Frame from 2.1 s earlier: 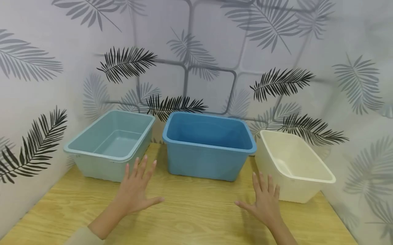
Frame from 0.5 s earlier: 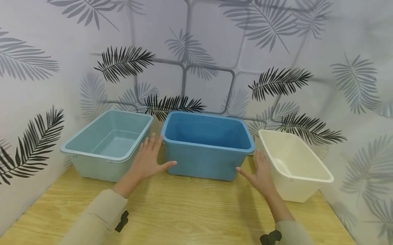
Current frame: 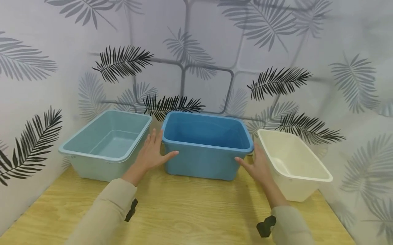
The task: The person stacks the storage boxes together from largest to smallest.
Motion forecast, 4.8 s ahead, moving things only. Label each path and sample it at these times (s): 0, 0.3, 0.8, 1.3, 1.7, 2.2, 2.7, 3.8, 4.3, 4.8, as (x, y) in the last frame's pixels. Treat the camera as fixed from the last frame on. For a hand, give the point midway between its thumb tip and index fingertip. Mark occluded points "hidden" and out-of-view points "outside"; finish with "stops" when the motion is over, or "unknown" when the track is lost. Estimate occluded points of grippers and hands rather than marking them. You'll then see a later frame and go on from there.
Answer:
large blue storage box: (206, 145) (206, 145) (205, 146) (205, 145) (205, 146) (205, 148) (205, 149) (205, 153) stops
left hand: (173, 139) (175, 138) (175, 137) (174, 137) (173, 137) (172, 139) (172, 141) (171, 145) (170, 146) (169, 149)
right hand: (242, 146) (240, 143) (241, 145) (242, 145) (241, 145) (241, 146) (241, 147) (243, 152) (244, 154) (243, 157)

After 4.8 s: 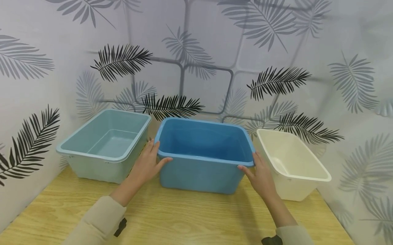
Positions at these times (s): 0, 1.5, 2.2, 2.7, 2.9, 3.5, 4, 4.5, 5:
large blue storage box: (204, 155) (205, 160) (205, 162) (205, 163) (205, 164) stops
left hand: (169, 148) (167, 154) (166, 157) (165, 159) (165, 160) (165, 161) (166, 161) (166, 162) (161, 161)
right hand: (243, 156) (244, 161) (245, 164) (247, 166) stops

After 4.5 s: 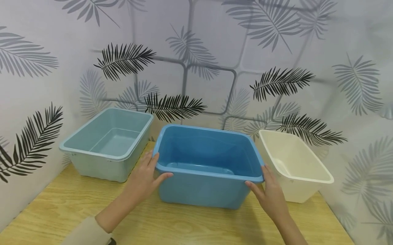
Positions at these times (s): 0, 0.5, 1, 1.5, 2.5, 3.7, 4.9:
pale teal storage box: (108, 143) (108, 143) (108, 143) (108, 143) (108, 143) (108, 146) (103, 149)
left hand: (169, 161) (164, 161) (146, 161) (137, 158) (131, 160) (124, 167) (118, 170)
right hand: (250, 169) (247, 168) (217, 172) (182, 184) (145, 174) (134, 166) (131, 164)

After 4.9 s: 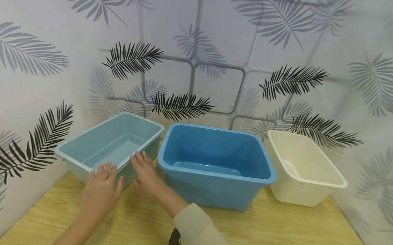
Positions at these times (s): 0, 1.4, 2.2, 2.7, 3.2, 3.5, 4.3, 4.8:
pale teal storage box: (111, 148) (110, 149) (112, 150) (112, 151) (110, 151) (110, 153) (108, 156) (109, 157)
left hand: (126, 169) (118, 172) (112, 170) (124, 167) (118, 168) (114, 168) (106, 168) (102, 168)

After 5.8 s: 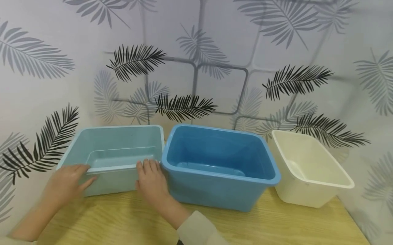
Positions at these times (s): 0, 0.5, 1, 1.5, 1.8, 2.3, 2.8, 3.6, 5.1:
pale teal storage box: (112, 160) (112, 161) (109, 165) (104, 163) (99, 154) (96, 136) (105, 119) (161, 119) (224, 131)
left hand: (101, 169) (93, 174) (90, 178) (76, 173) (69, 164) (65, 143) (73, 127) (131, 123) (196, 136)
right hand: (145, 166) (151, 163) (151, 168) (147, 167) (146, 159) (148, 143) (153, 129) (197, 126) (260, 141)

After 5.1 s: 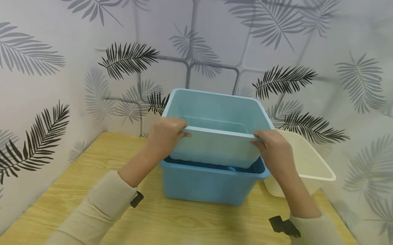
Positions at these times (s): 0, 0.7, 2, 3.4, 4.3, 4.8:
pale teal storage box: (216, 129) (214, 137) (212, 147) stops
left hand: (189, 133) (190, 144) (190, 158) (187, 163) (218, 167) (245, 173)
right hand: (250, 138) (248, 149) (244, 162) (239, 168) (249, 165) (269, 174)

